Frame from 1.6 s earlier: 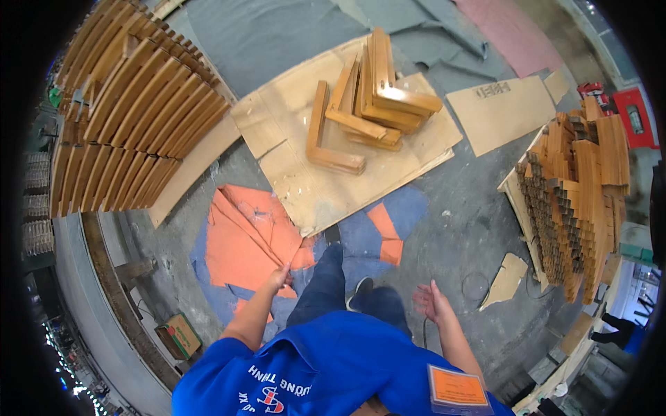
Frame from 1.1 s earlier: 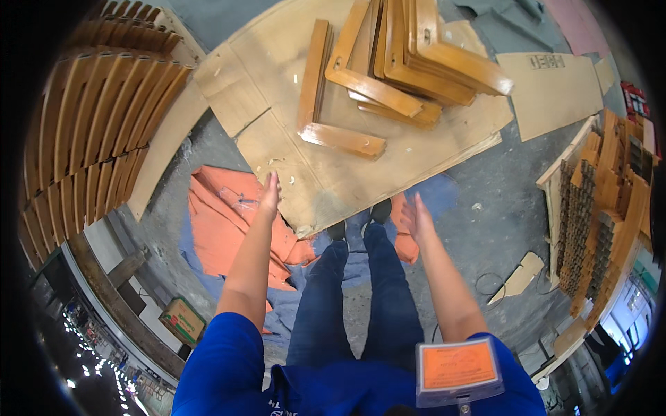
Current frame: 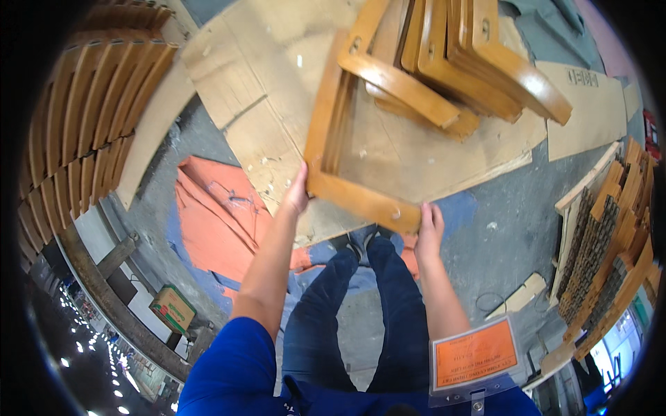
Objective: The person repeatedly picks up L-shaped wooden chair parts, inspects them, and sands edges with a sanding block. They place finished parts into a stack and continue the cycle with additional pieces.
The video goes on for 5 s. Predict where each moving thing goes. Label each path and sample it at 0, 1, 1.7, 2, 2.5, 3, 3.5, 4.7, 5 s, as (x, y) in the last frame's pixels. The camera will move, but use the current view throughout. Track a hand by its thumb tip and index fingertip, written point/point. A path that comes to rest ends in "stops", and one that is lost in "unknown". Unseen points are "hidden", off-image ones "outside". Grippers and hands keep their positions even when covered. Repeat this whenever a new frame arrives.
L-shaped wooden chair part: (319, 179) outside outside outside outside outside outside outside outside
L-shaped wooden chair part: (331, 164) outside outside outside outside stops
left hand: (301, 162)/(315, 164) outside/(309, 413) outside outside outside outside outside outside outside
right hand: (424, 205)/(418, 210) outside outside outside outside outside outside outside outside

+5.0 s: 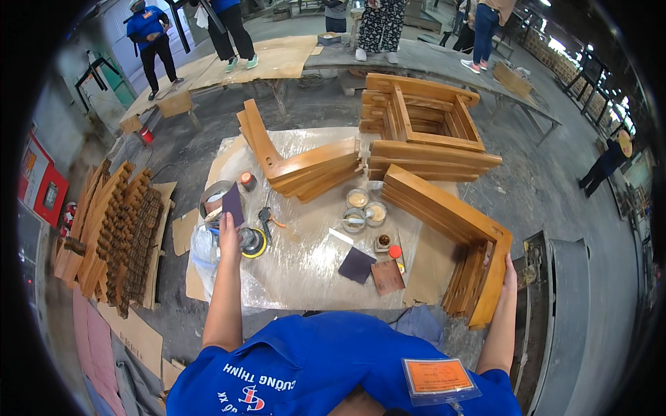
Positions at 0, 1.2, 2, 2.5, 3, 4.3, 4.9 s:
left hand: (228, 213)/(225, 214) (269, 326)/(266, 324) (296, 304)/(292, 301) (307, 301)/(305, 297) (301, 302)/(301, 298) (304, 294)/(301, 288) (310, 328)/(305, 320)
right hand: (508, 251)/(493, 250) (391, 384)/(386, 381) (373, 386)/(368, 383) (333, 390)/(330, 385) (302, 406)/(301, 401) (345, 408)/(346, 404) (383, 381)/(385, 378)

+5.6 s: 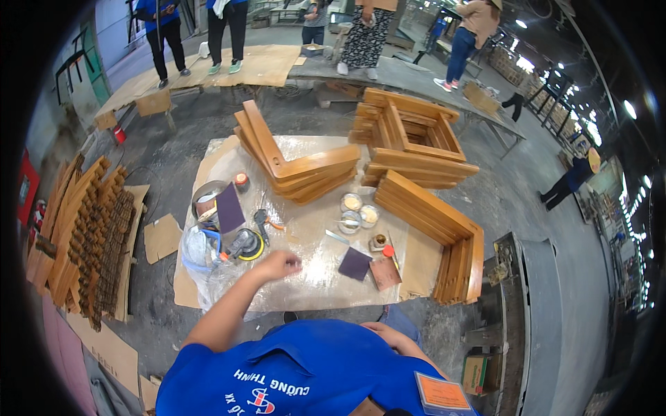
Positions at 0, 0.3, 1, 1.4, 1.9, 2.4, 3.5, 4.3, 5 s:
L-shaped wooden chair part: (281, 171) (281, 169) (239, 103) (188, 215) (188, 251) (194, 251) (208, 301) (210, 263) (196, 265)
left hand: (300, 271)/(299, 264) (308, 181)/(306, 161) (242, 92)/(249, 75) (108, 212)/(151, 156) (113, 249)/(152, 205) (117, 243)/(165, 198) (112, 270)/(149, 230) (136, 263)/(188, 216) (87, 269)/(117, 212)
right hand: (360, 330)/(354, 330) (352, 320)/(349, 319) (376, 278)/(371, 274) (339, 190)/(318, 179) (321, 146)/(313, 128) (333, 153)/(325, 136) (318, 198)/(306, 188) (224, 304)/(204, 233) (261, 310)/(234, 260)

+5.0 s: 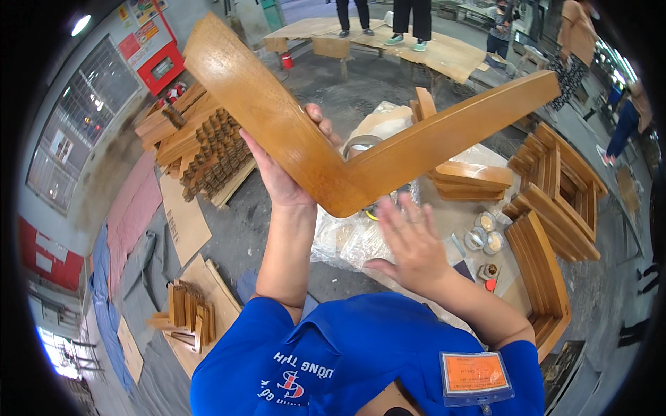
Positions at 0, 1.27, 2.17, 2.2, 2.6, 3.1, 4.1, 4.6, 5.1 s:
L-shaped wooden chair part: (341, 189) (434, 213) (457, 196) (466, 193) (419, 188) (343, 253) (405, 271) stops
small metal scraper blade: (458, 245) (458, 245) (458, 245) (458, 245) (458, 245) (454, 236) (434, 256) (394, 276) (400, 273)
left hand: (234, 135)/(298, 105) (370, 208)/(364, 161) (395, 241)/(404, 202) (395, 238)/(404, 198) (338, 214)/(375, 84) (310, 222)/(309, 207) (382, 340)/(400, 304) (380, 340)/(394, 307) (379, 337)/(393, 303)
right hand: (372, 259)/(383, 203) (471, 179)/(469, 142) (508, 190)/(499, 159) (510, 175)/(499, 147) (403, 177)/(388, 167) (447, 243)/(447, 242) (428, 259)/(428, 251) (394, 284)/(391, 275) (395, 285)/(392, 275)

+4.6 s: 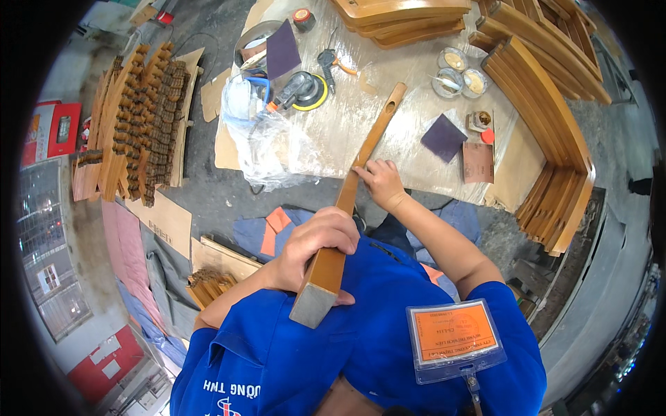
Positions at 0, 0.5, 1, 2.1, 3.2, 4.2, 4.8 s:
L-shaped wooden chair part: (348, 192) (351, 186) (349, 189) (354, 185) hidden (337, 206) (312, 191)
reddish-brown sandpaper sheet: (478, 162) (478, 162) (478, 162) (478, 162) (478, 162) (478, 162) (473, 144)
small metal scraper blade: (361, 170) (366, 162) (362, 173) (367, 165) (365, 164) (442, 117) hidden
right hand: (368, 175)/(359, 166) (370, 175)/(361, 165) (369, 178)/(359, 168) (369, 177)/(362, 168) (369, 171)/(362, 162) (436, 120)/(444, 110) (455, 155)/(453, 140)

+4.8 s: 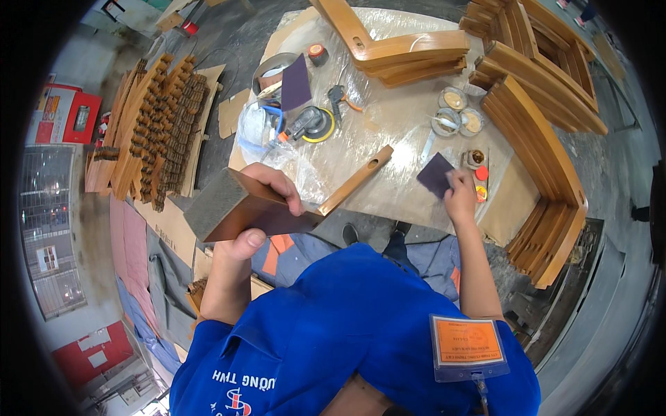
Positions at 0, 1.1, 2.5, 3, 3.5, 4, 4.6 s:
L-shaped wooden chair part: (304, 220) (294, 228) (296, 217) (289, 223) (286, 216) (314, 201) (319, 216)
purple sandpaper pad: (435, 175) (435, 175) (331, 185) (333, 188) (346, 179) (371, 174) (420, 175)
reddish-brown sandpaper sheet: (464, 181) (450, 143) (434, 146) stops
left hand: (265, 239)/(285, 186) (271, 251)/(283, 203) (290, 274)/(302, 223) (341, 322)/(355, 280) (357, 335)/(373, 297) (320, 278)/(333, 226) (220, 55)/(265, 64)
right hand: (449, 191)/(447, 177) (441, 186)/(456, 161) (338, 209)/(321, 194) (351, 203)/(328, 192) (362, 200)/(339, 188) (362, 198)/(350, 174) (428, 190)/(422, 165)

